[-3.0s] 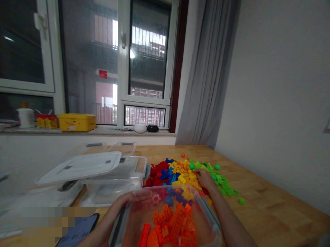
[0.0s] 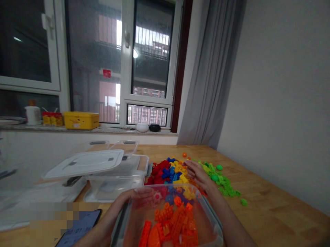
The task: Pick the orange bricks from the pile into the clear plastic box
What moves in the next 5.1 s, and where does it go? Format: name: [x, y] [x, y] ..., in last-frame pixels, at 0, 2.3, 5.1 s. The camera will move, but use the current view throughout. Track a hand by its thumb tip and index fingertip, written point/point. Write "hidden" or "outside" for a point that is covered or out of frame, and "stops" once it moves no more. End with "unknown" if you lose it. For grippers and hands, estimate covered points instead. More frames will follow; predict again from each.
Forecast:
right hand: [186, 164]/[183, 166] [191, 160]/[189, 160] [181, 188]/[184, 190]

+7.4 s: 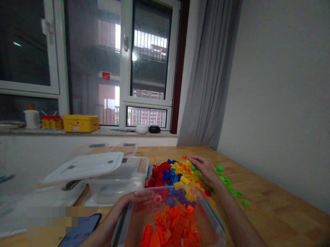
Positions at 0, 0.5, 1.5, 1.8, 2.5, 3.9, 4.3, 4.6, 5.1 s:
clear plastic box: [168, 218] [167, 218] [167, 218] [168, 218] [176, 220] hidden [163, 214] stops
right hand: [190, 160]/[188, 161] [202, 179]/[201, 181] [202, 174]/[199, 172] [201, 169]/[199, 168] [194, 166]/[191, 167] [203, 181]/[204, 185] [203, 186]/[206, 191] [200, 178]/[203, 181] [193, 170]/[191, 171]

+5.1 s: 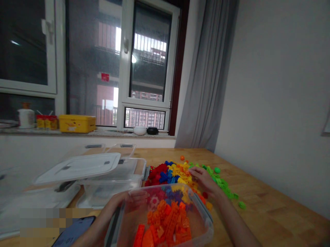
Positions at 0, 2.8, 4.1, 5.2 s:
right hand: [190, 171]/[189, 173] [206, 197]/[199, 192] [188, 185]/[184, 178] [191, 180]/[192, 182]

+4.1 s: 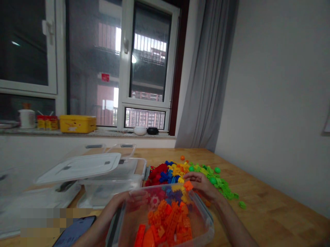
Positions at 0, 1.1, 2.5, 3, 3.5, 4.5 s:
clear plastic box: [160, 216] [161, 214] [160, 199] [160, 202] [172, 196] [174, 196]
small orange brick: hidden hidden hidden [191, 187] [188, 189] [180, 193]
left hand: [135, 197]/[145, 193] [134, 195]/[143, 195] [128, 198]/[133, 196] [131, 194]/[138, 192] [150, 187]/[151, 187] [152, 184]/[162, 175]
right hand: [188, 185]/[185, 178] [191, 180]/[192, 182] [192, 195]/[196, 197] [191, 190]/[195, 191] [183, 166]/[181, 167] [185, 195]/[177, 193]

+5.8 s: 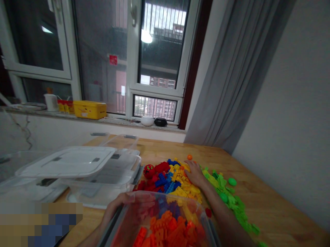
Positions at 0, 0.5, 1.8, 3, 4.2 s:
clear plastic box: [159, 222] [162, 218] [156, 215] [161, 215] [162, 214]
left hand: [136, 199]/[147, 196] [135, 199]/[149, 194] [139, 199]/[150, 193] [138, 199]/[151, 189] [137, 199]/[154, 185]
right hand: [186, 169]/[184, 162] [184, 170]/[183, 169] [180, 223]/[176, 216] [190, 174]/[187, 169] [186, 175]/[184, 172]

